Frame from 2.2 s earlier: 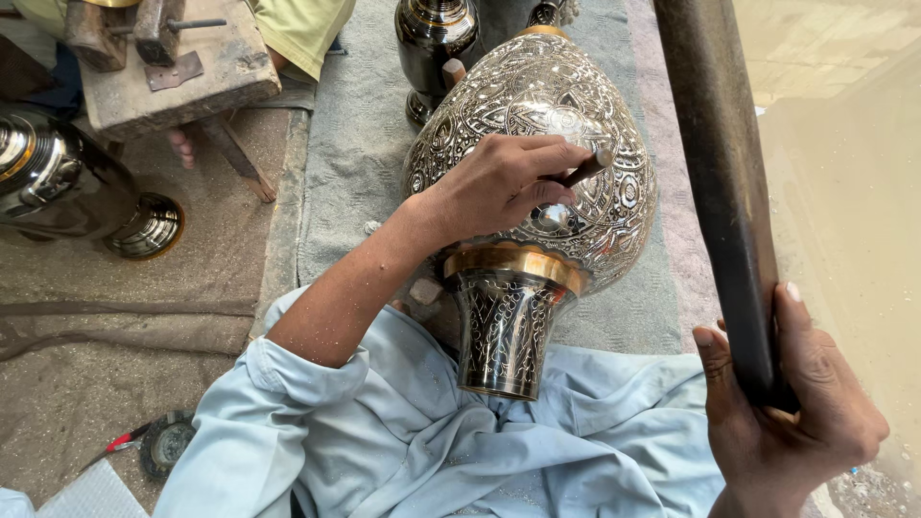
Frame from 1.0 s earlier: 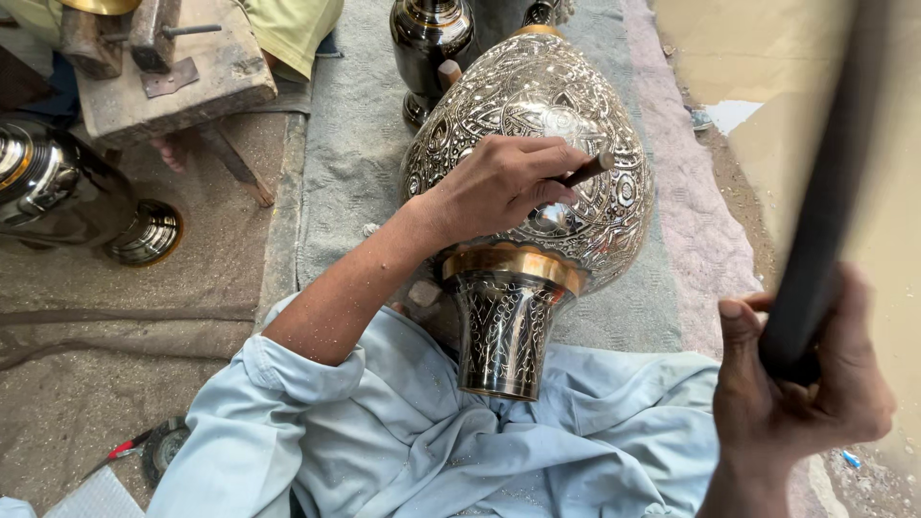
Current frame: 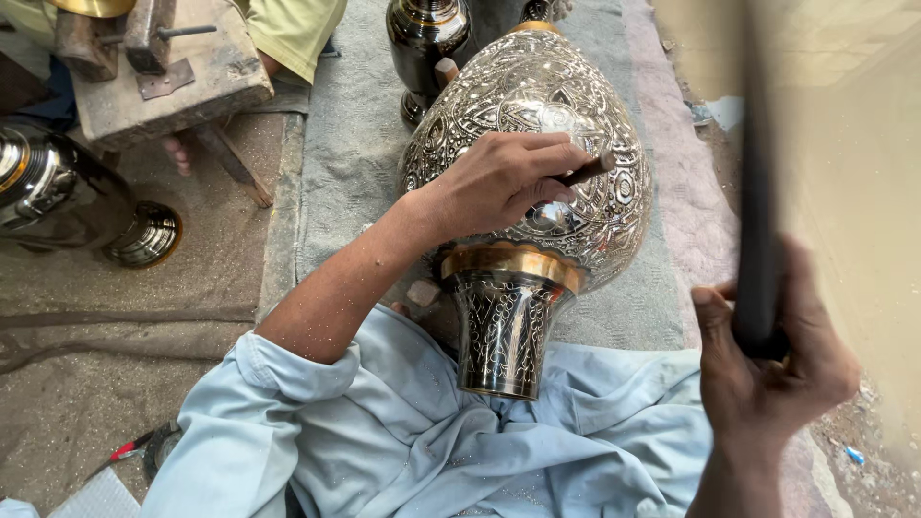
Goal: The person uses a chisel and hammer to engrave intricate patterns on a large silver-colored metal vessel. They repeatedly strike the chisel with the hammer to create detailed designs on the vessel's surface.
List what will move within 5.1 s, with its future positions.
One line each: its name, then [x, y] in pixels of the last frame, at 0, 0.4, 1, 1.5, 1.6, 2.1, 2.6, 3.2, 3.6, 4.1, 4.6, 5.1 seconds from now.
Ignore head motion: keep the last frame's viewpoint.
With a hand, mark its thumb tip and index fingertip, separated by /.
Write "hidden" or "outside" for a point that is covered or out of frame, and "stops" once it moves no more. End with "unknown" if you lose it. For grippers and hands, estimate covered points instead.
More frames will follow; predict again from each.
small metal chisel: [586, 171] [586, 173] [587, 169] [593, 167] [592, 169] [592, 178] [527, 94] [582, 152] [591, 162] [596, 162] [596, 154] [594, 154]
long flat dark hammering stick: [758, 173] [646, 160] [834, 190] [676, 188] [734, 171] [816, 163] [870, 194] [874, 272] [801, 115] [796, 93] [696, 150] [740, 105]
left hand: [579, 195]/[592, 163] [576, 197]/[591, 165] [578, 197]/[587, 165] [582, 193]/[586, 168] [584, 193]/[599, 160] [579, 198]/[594, 167] [551, 122]/[544, 99] [587, 186]/[594, 150] [590, 185]/[598, 161] [588, 191]/[595, 161] [594, 179]/[595, 151] [592, 179]/[598, 149]
right hand: [690, 285]/[774, 242] [667, 282]/[738, 236] [712, 286]/[831, 245] [682, 307]/[733, 245] [709, 288]/[777, 236] [722, 254]/[843, 213] [744, 287]/[791, 265] [875, 219]/[841, 238] [698, 201]/[707, 197] [760, 178]/[778, 177] [706, 221]/[722, 192] [721, 189]/[741, 179]

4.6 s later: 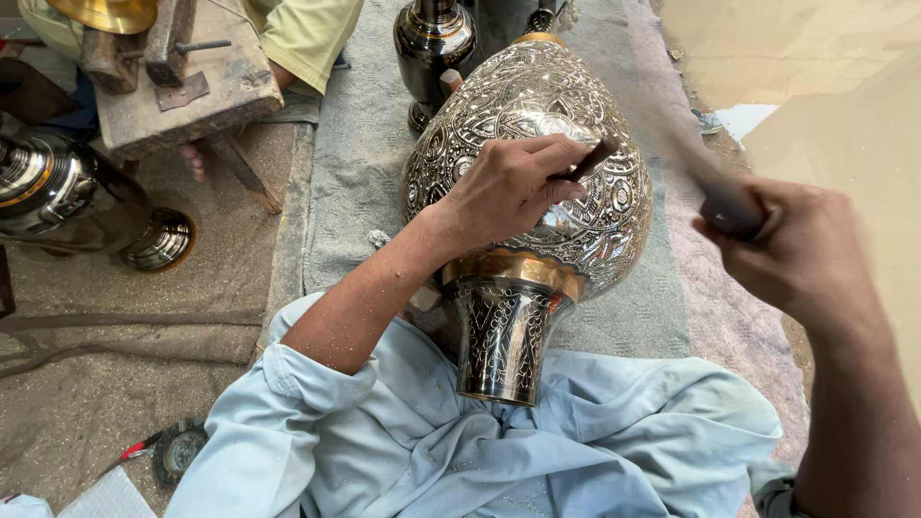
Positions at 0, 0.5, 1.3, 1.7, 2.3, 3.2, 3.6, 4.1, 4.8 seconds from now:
small metal chisel: [589, 163] [587, 163] [599, 165] [589, 167] [605, 172] [538, 158] [532, 164] [537, 170] [537, 161]
long flat dark hammering stick: [691, 158] [732, 114] [867, 201] [651, 129] [696, 194] [688, 218] [878, 76] [639, 147] [616, 105]
left hand: [587, 187]/[588, 159] [585, 187]/[591, 158] [590, 190]/[588, 168] [583, 195]/[593, 164] [594, 197]/[598, 171] [563, 173]/[548, 172] [558, 175]/[539, 171] [562, 177]/[541, 170] [562, 169]/[545, 163]
right hand: [701, 229]/[717, 200] [715, 196]/[734, 187] [758, 175]/[778, 170] [704, 216]/[714, 199] [687, 247]/[700, 232] [747, 263]/[753, 260] [738, 127]/[759, 119] [751, 166]/[741, 145] [733, 153]/[737, 142]

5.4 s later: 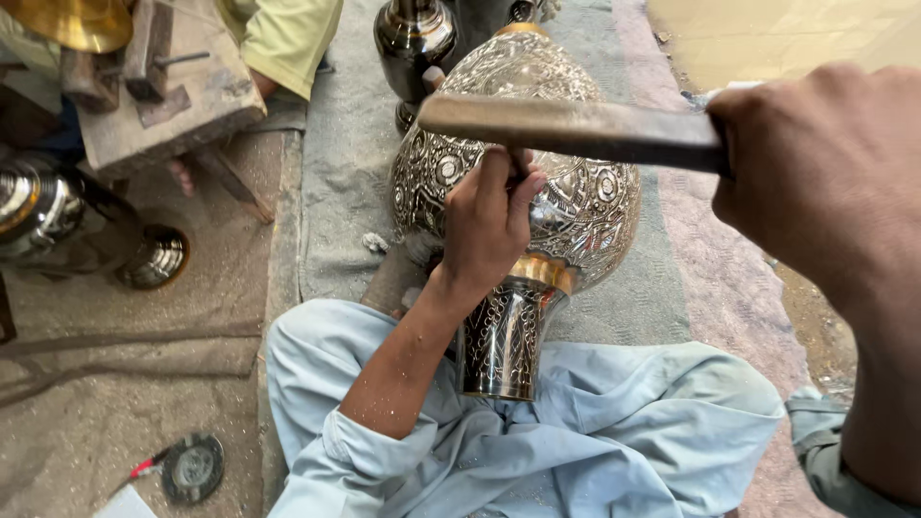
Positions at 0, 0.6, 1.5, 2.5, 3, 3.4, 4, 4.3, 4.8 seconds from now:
small metal chisel: [517, 163] [513, 188] [525, 210] [525, 196] [527, 198] [526, 179] stops
long flat dark hammering stick: [612, 134] [711, 215] [588, 190] [540, 144] [541, 158] [572, 145] [552, 155] [544, 143] [527, 116]
left hand: [538, 172]/[522, 165] [513, 179]/[513, 166] [544, 188]/[532, 154] [546, 187]/[529, 172] [549, 188]/[531, 182] [552, 177]/[535, 150] stops
right hand: [735, 148]/[733, 141] [806, 292]/[805, 269] [734, 371]/[784, 322] [678, 269]/[661, 202] [677, 287]/[659, 210] [710, 280]/[708, 211] [679, 263]/[648, 195] [665, 244]/[628, 170] [671, 261]/[653, 194]

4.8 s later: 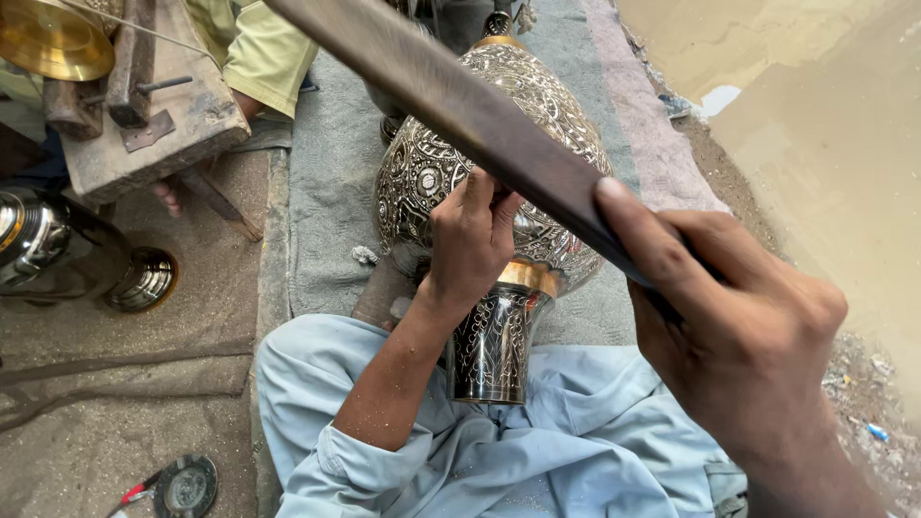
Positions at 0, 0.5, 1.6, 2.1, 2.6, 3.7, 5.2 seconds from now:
small metal chisel: [499, 193] [494, 203] [499, 192] [502, 191] hidden [494, 211] [540, 241]
long flat dark hammering stick: [489, 129] [497, 161] [491, 142] [520, 164] [543, 198] [677, 337] [606, 231]
left hand: [521, 184]/[508, 163] [519, 187]/[503, 154] [518, 189]/[503, 171] [521, 185]/[508, 160] [523, 192]/[525, 173] [511, 222]/[500, 208] [542, 251]/[544, 234]
right hand: [634, 261]/[609, 199] [629, 257]/[594, 199] [632, 253]/[601, 184] [629, 255]/[600, 196] [654, 299]/[658, 269] [633, 361]/[644, 372] [695, 295]/[686, 268]

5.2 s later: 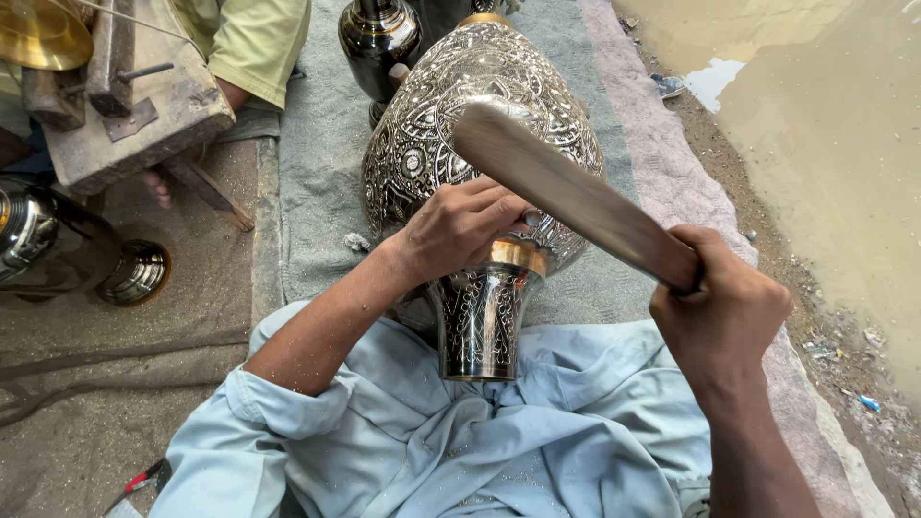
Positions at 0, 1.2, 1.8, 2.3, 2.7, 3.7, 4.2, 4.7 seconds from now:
small metal chisel: [524, 217] hidden [527, 216] [530, 208] [533, 201] [536, 206] [532, 206] [537, 196]
long flat dark hammering stick: [590, 206] [565, 223] [625, 223] [584, 229] [777, 221] [813, 250] [802, 285] [669, 202]
left hand: [526, 227]/[527, 210] [525, 227]/[534, 212] [527, 226]/[529, 209] [513, 202]/[519, 198] [536, 218]/[541, 191] [531, 220]/[531, 201] [532, 221]/[533, 201] [548, 213]/[547, 193]
right hand: [678, 266]/[669, 240] [653, 262]/[648, 243] [660, 267]/[648, 244] [678, 281]/[676, 254] [680, 253]/[695, 265] [671, 217]/[678, 214] [666, 234]/[675, 228] [700, 265]/[707, 252]

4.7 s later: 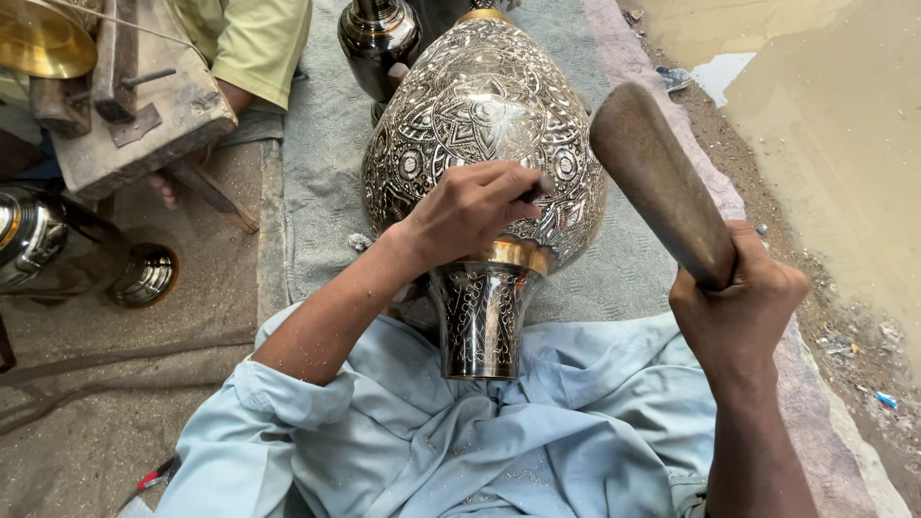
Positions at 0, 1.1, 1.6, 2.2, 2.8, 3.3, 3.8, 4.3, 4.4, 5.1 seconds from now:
small metal chisel: [532, 191] [529, 199] [530, 201] [524, 201] [530, 199] [523, 198] [523, 201] [522, 198] [521, 200] [456, 149]
long flat dark hammering stick: [669, 194] [831, 199] [794, 180] [586, 196] [691, 234] [640, 216] [598, 207] [594, 198] [716, 218] [781, 262]
left hand: [543, 208]/[542, 187] [537, 208]/[538, 189] [536, 210]/[534, 190] [534, 209]/[527, 197] [533, 213]/[528, 194] [531, 212]/[523, 194] [531, 209]/[526, 191] [535, 210]/[528, 192] [533, 208]/[528, 190] [488, 160]/[481, 151]
right hand: [702, 258]/[708, 245] [669, 217]/[689, 209] [671, 219]/[678, 210] [662, 232]/[662, 211] [660, 244]/[660, 225] [658, 239]/[660, 225] [673, 229]/[676, 218] [673, 233]/[678, 209] [658, 217]/[665, 208] [678, 267]/[687, 257]

